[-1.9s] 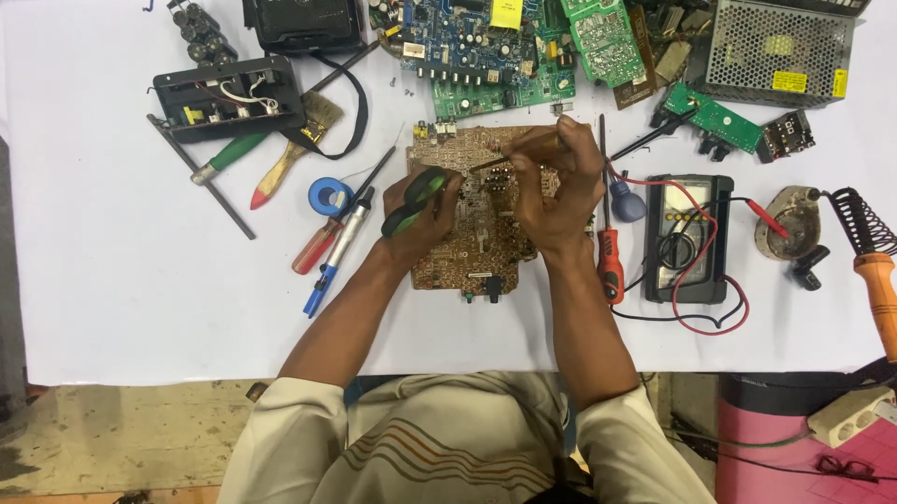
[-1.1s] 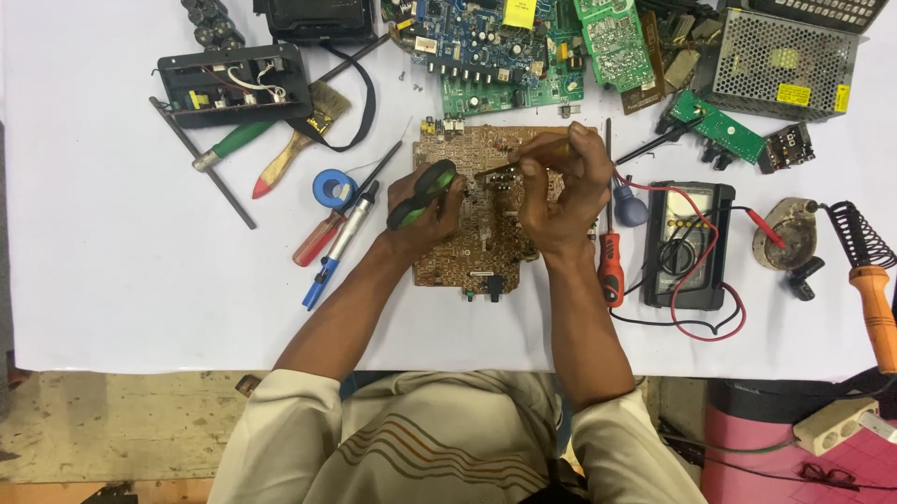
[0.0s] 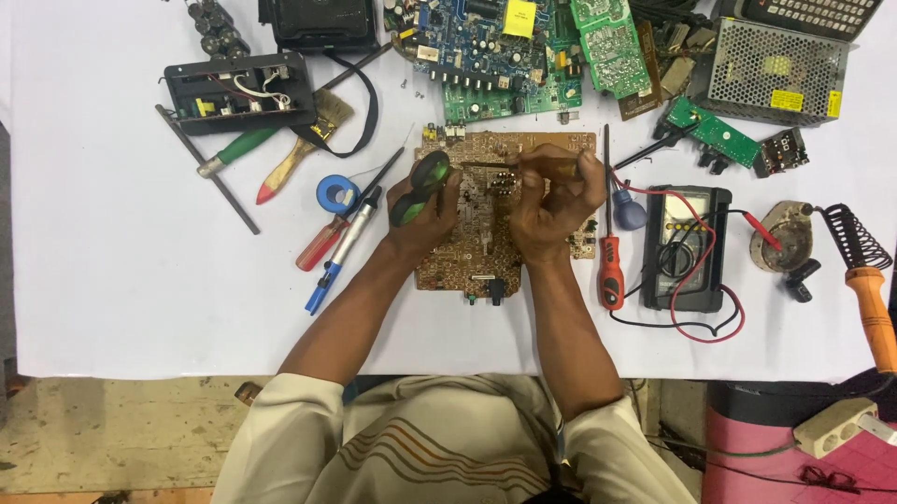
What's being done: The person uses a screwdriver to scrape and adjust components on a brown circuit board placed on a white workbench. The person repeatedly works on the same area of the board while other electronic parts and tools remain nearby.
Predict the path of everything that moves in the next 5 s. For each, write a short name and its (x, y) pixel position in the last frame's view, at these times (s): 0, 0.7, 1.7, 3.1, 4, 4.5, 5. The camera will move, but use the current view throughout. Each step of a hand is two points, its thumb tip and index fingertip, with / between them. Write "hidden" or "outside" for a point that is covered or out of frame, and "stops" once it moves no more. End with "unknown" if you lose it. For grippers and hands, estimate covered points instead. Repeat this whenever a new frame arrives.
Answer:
scissors with green and black handles: (425, 185) (423, 195) (416, 201) (423, 207) (422, 212) stops
screwdriver with amber handle: (534, 167) (542, 167) (555, 170) stops
left hand: (438, 177)/(453, 168) (421, 177)/(442, 174) (452, 176)/(441, 180) (437, 173)/(437, 173) (421, 182)/(432, 180) (414, 186)/(429, 182) (408, 191)/(428, 185)
right hand: (533, 166)/(583, 148) (545, 169)/(591, 149) (548, 172)/(593, 150) (553, 176)/(597, 157) (554, 170)/(601, 154) (551, 171)/(596, 153) (545, 174)/(588, 159)

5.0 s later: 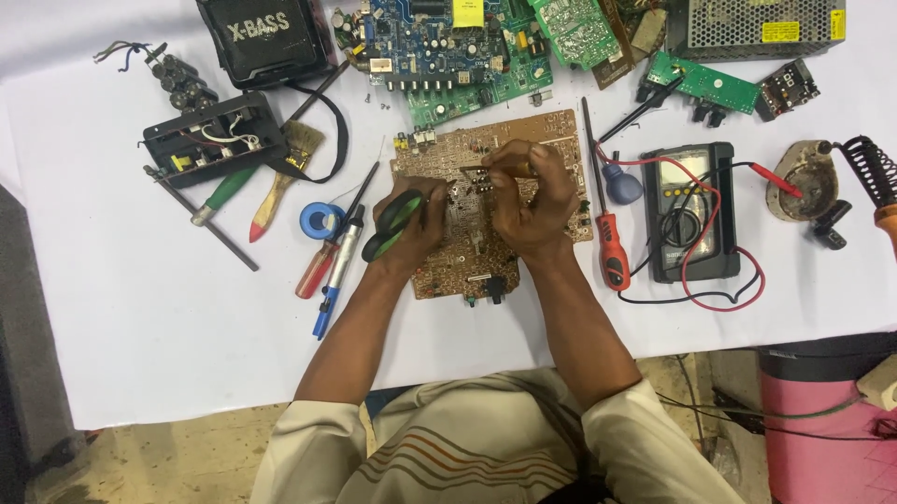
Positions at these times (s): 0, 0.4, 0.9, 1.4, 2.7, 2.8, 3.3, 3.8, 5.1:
left hand: (388, 202)/(408, 192) (389, 203)/(412, 190) (385, 211)/(411, 196) (391, 193)/(410, 181) (422, 181)/(419, 178) (421, 177)/(416, 176) (420, 178)/(417, 184) (435, 176)/(434, 189) (436, 180)/(443, 179)

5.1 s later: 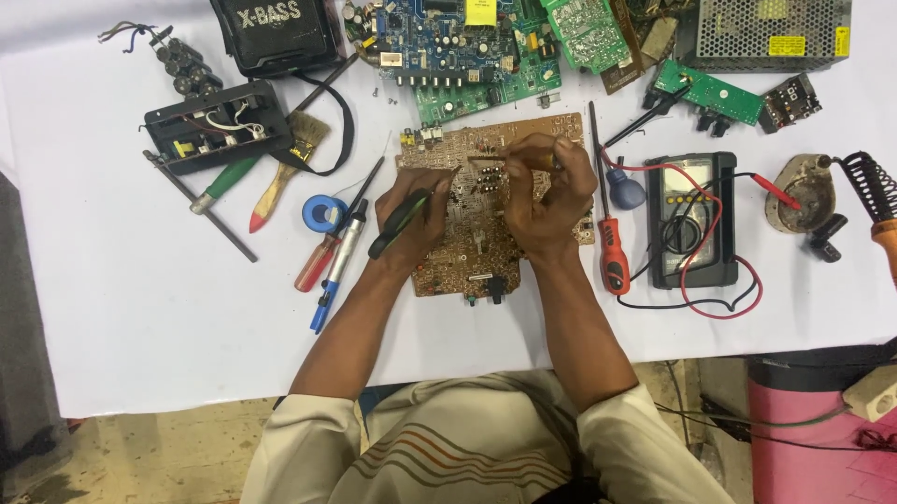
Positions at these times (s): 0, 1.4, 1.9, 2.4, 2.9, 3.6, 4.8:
scissors with green and black handles: (406, 217) (402, 206) (407, 213) (405, 214) (407, 204) (412, 204) (401, 276)
screwdriver with amber handle: (523, 160) (505, 174) (502, 172) (489, 184) (491, 184) (491, 179) (600, 204)
left hand: (444, 178)/(451, 177) (428, 180)/(428, 179) (437, 182)/(436, 178) (433, 193)/(430, 190) (433, 182)/(434, 183) (433, 182)/(440, 174) (394, 246)/(401, 231)
right hand: (520, 155)/(561, 136) (505, 176)/(540, 147) (502, 176)/(542, 148) (485, 185)/(517, 154) (496, 187)/(525, 152) (494, 187)/(519, 145) (607, 251)/(593, 233)

